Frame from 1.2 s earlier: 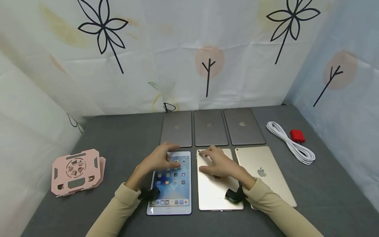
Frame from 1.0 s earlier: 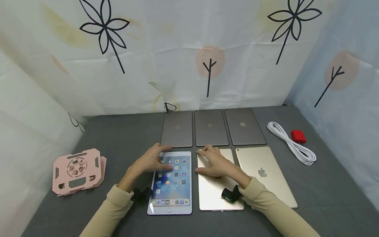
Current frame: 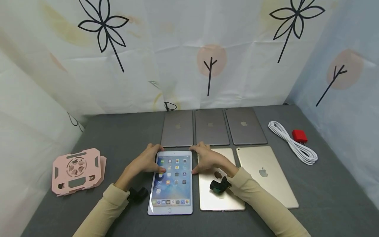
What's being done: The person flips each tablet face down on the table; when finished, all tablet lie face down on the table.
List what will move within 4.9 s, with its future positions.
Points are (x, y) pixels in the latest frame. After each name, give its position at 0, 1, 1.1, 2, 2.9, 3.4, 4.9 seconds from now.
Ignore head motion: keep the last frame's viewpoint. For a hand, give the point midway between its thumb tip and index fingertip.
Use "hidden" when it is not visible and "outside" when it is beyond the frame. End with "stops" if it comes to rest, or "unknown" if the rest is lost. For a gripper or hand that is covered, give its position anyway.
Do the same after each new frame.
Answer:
gold tablet with white front: (172, 181) (172, 183) (172, 183) (190, 177) (196, 174) (194, 173) (181, 174)
left hand: (164, 162) (164, 162) (164, 162) (182, 158) (194, 157) (193, 156) (174, 143)
right hand: (189, 162) (189, 158) (189, 157) (203, 146) (199, 140) (194, 139) (187, 157)

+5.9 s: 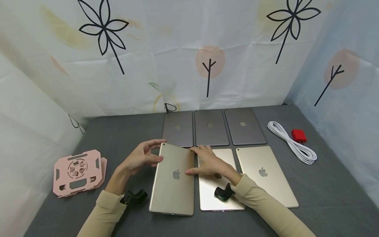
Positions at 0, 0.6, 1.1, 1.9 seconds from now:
left hand: (163, 150) (163, 157) stops

